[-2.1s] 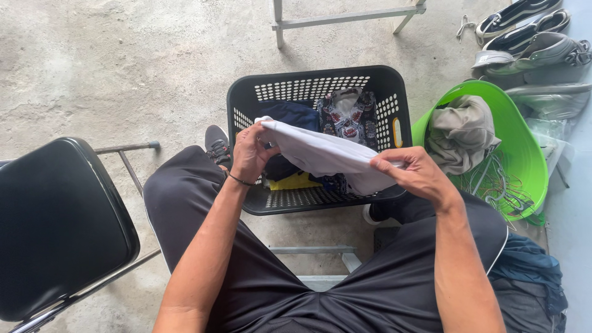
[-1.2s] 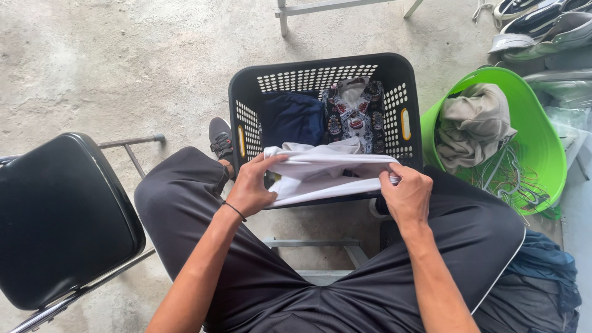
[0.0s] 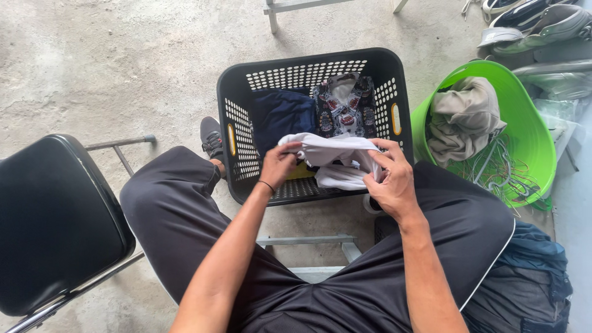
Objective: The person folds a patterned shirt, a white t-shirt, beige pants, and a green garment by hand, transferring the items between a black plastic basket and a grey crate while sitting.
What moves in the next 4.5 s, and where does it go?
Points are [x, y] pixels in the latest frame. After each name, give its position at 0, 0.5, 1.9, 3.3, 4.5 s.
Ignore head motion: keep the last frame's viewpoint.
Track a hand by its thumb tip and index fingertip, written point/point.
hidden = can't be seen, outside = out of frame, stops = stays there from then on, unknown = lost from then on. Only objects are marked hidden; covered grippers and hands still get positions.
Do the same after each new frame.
white t-shirt: [338, 157] [340, 166] [319, 166] [314, 129] [307, 132]
left hand: [293, 159]/[300, 146] [323, 183]/[321, 159] [256, 156]/[260, 145] [241, 101]/[242, 93] [277, 158]/[277, 151]
right hand: [367, 174]/[365, 148] [365, 178]/[358, 156] [376, 170]/[375, 167] [390, 131]/[382, 114] [337, 170]/[338, 159]

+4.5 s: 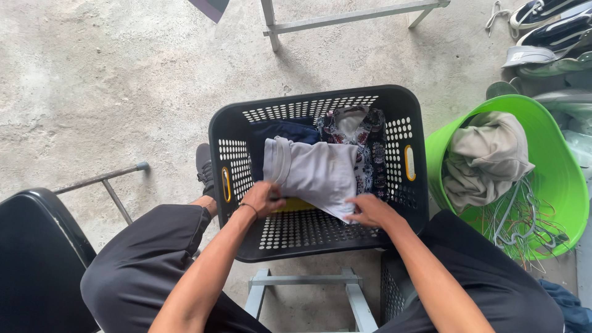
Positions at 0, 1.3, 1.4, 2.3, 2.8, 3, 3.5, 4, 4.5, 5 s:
white t-shirt: [313, 174] [324, 142] [329, 132] [316, 167] [311, 153] [312, 153] [303, 171] [345, 176] [356, 173] [358, 164]
left hand: [279, 203]/[279, 195] [278, 155]/[273, 147] [276, 152]/[271, 147] [281, 175]/[277, 169] [314, 168]/[310, 182] [308, 170]/[313, 176] [281, 159]/[299, 156] [320, 145]/[343, 143] [352, 170]/[340, 165] [358, 184]/[366, 162]
right hand: [345, 217]/[346, 202] [387, 151]/[387, 137] [387, 152]/[387, 139] [361, 188]/[358, 180] [339, 169]/[356, 171] [342, 170]/[358, 171] [324, 202]/[320, 197] [355, 213]/[361, 199] [360, 212]/[360, 207] [353, 203]/[360, 186]

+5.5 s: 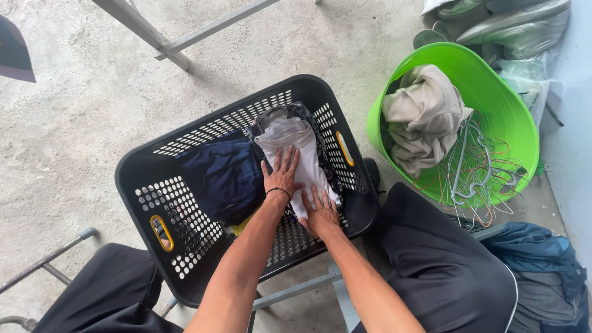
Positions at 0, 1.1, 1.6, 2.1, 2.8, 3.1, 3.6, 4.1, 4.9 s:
beige pants with grey waistband: hidden hidden hidden outside [538, 332] [493, 309] outside outside outside
left hand: [305, 187]/[298, 149] [282, 178]/[277, 151] [322, 145]/[316, 102] [561, 239]/[589, 213] [497, 280]/[497, 269] [472, 270]/[467, 263] [478, 300]/[484, 292] [479, 306]/[484, 304] [510, 310]/[518, 290]
right hand: [301, 219]/[303, 191] [311, 184]/[305, 162] [395, 161]/[412, 119] [563, 267]/outside [430, 274]/[447, 265] [437, 274]/[438, 268] [509, 327]/[513, 319] outside outside

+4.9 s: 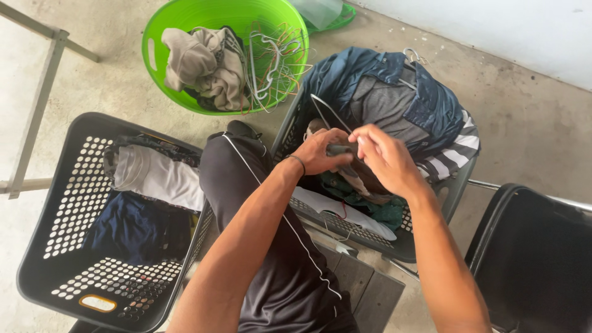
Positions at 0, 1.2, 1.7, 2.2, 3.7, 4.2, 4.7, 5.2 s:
beige pants with grey waistband: [356, 166] [342, 151] [342, 151] [342, 151] [365, 162] [365, 179] [364, 204] [370, 302]
white wire hanger: [335, 118] [283, 105] [312, 87] hidden hidden hidden hidden hidden
left hand: [348, 159]/[346, 138] [274, 84]/[293, 89] [282, 82]/[279, 87] [265, 90]/[264, 96] [335, 161]/[306, 163] [312, 168]/[312, 143] [318, 162]/[313, 147] [333, 192]/[321, 181]
right hand: [362, 140]/[353, 141] [313, 141]/[316, 109] [305, 124]/[293, 130] [271, 104]/[269, 105] [333, 224]/[323, 206] [332, 239]/[324, 221] [382, 200]/[389, 192] [383, 211]/[392, 205]

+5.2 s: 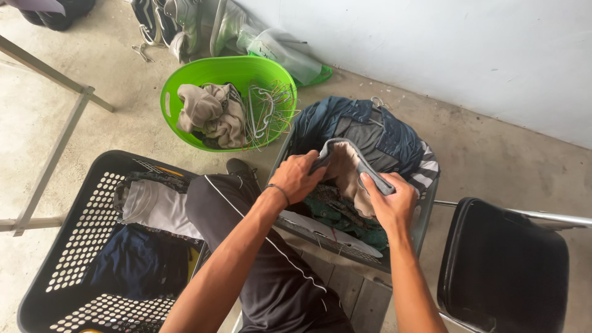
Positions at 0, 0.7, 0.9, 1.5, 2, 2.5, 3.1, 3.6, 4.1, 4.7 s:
beige pants with grey waistband: [350, 176] [349, 235] [346, 240] [311, 249] [293, 250] [319, 185] [340, 106] [330, 147] [364, 124] [309, 169]
left hand: [324, 168]/[314, 162] [364, 155]/[356, 150] [360, 144]/[338, 144] [331, 117]/[312, 137] [329, 152]/[341, 124] [333, 126]/[329, 117] outside [302, 45]/[237, 16] [322, 77]/[308, 50] [291, 89]/[309, 73]
right hand: [363, 176]/[370, 173] [378, 150]/[381, 138] [364, 148]/[363, 130] [361, 124]/[357, 82] [330, 168]/[348, 106] [389, 121]/[412, 45] [329, 161]/[335, 117] [374, 96]/[388, 91] [415, 80]/[428, 46] [387, 117]/[382, 77]

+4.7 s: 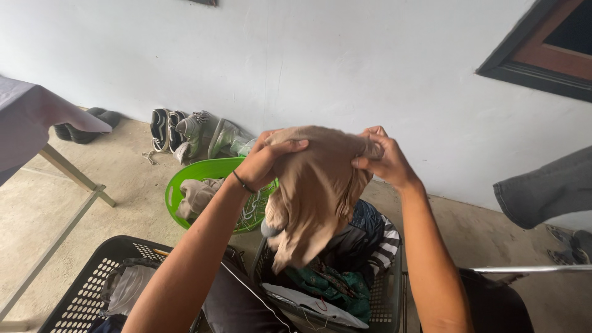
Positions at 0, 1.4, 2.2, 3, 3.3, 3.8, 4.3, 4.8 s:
beige pants with grey waistband: [314, 185] [315, 233] [290, 214] [112, 306] outside [79, 319] outside outside
left hand: [303, 144]/[311, 139] [302, 268]/[285, 181] [262, 210]/[265, 183] outside/[49, 320] outside outside outside outside
right hand: [354, 168]/[349, 147] [340, 189]/[338, 189] [321, 184]/[311, 168] [114, 252]/[106, 254] [85, 260]/[78, 273] [100, 313]/[89, 296] outside [112, 281]/[131, 283]

